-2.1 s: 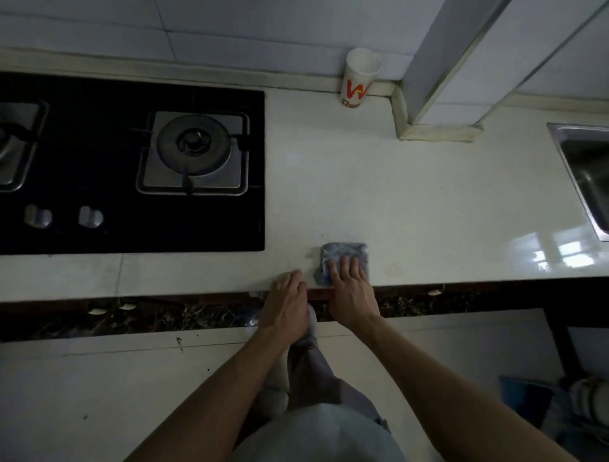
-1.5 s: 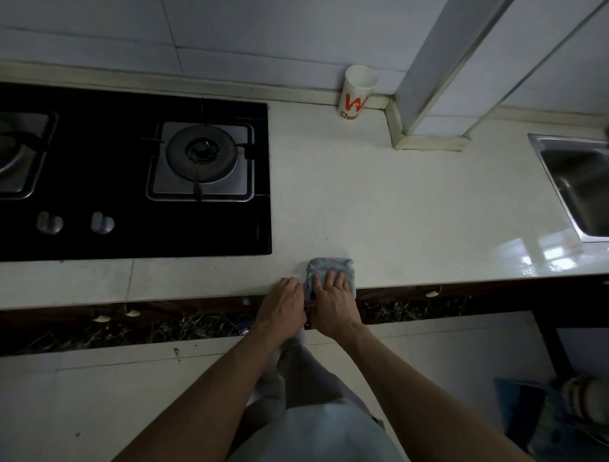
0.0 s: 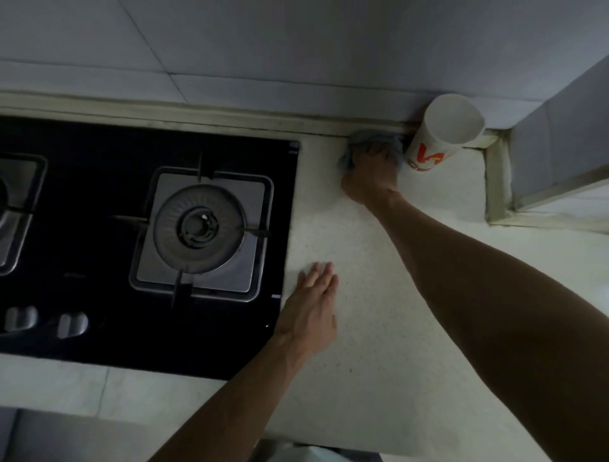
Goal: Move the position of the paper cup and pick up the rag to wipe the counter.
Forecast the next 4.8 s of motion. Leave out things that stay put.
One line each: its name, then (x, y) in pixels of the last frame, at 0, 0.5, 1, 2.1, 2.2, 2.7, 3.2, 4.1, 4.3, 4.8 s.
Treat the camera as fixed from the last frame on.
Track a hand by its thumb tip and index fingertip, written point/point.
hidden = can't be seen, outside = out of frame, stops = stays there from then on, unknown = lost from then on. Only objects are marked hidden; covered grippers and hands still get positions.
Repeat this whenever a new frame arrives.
blue-gray rag: (373, 152) (341, 152) (330, 237) (290, 437) (290, 436) (301, 382) (314, 265) (324, 145) (330, 151) (352, 220)
left hand: (334, 304)/(335, 263) (328, 300)/(338, 264) (307, 357)/(321, 323) outside/(250, 444) outside/(250, 445) outside/(245, 447) (268, 403)/(277, 383) (296, 339)/(300, 305) (294, 338)/(297, 303) (291, 411)/(299, 381)
right hand: (349, 161)/(362, 151) (333, 189)/(329, 155) (326, 279)/(314, 234) outside/(278, 414) outside/(278, 413) (272, 418)/(287, 367) (289, 303)/(297, 258) (303, 175)/(312, 167) (327, 183)/(326, 161) (337, 256)/(338, 220)

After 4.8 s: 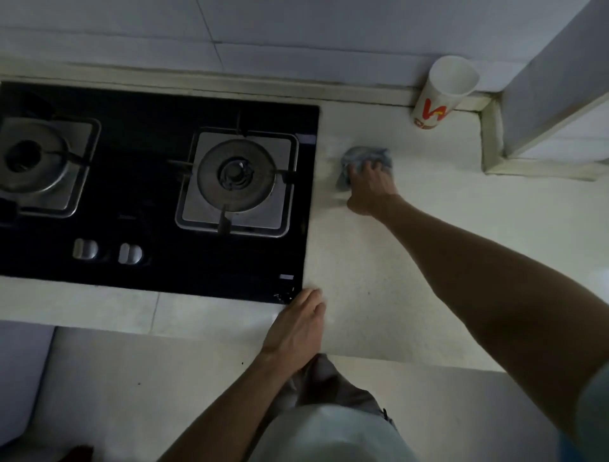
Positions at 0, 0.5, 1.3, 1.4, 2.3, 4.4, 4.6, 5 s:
blue-gray rag: (366, 167) (331, 273) (375, 342) (353, 343) (429, 336) (397, 288) (452, 236) outside
left hand: (319, 321)/(325, 300) (302, 356)/(302, 327) (275, 379)/(283, 344) (279, 379)/(284, 342) (377, 398)/(382, 365) unknown
right hand: (353, 199)/(354, 169) (326, 311)/(316, 269) (351, 361)/(364, 341) (331, 364)/(341, 342) (430, 375)/(412, 328) (412, 314)/(389, 300) (456, 263)/(436, 242) outside/(606, 233)

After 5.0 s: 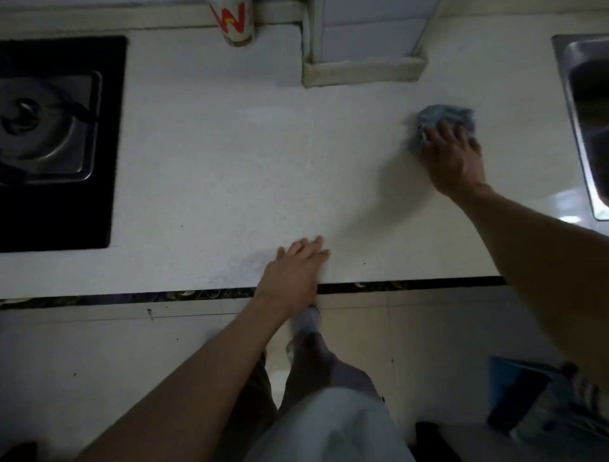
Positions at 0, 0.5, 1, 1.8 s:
blue-gray rag: (443, 129) (490, 211) (352, 197) (348, 221)
left hand: (311, 274)/(330, 242) (307, 277)/(327, 242) (311, 278)/(325, 243) (221, 307)/(223, 299)
right hand: (425, 144)/(426, 133) (457, 211)/(479, 204) (331, 221)/(338, 195) (335, 259)/(358, 218)

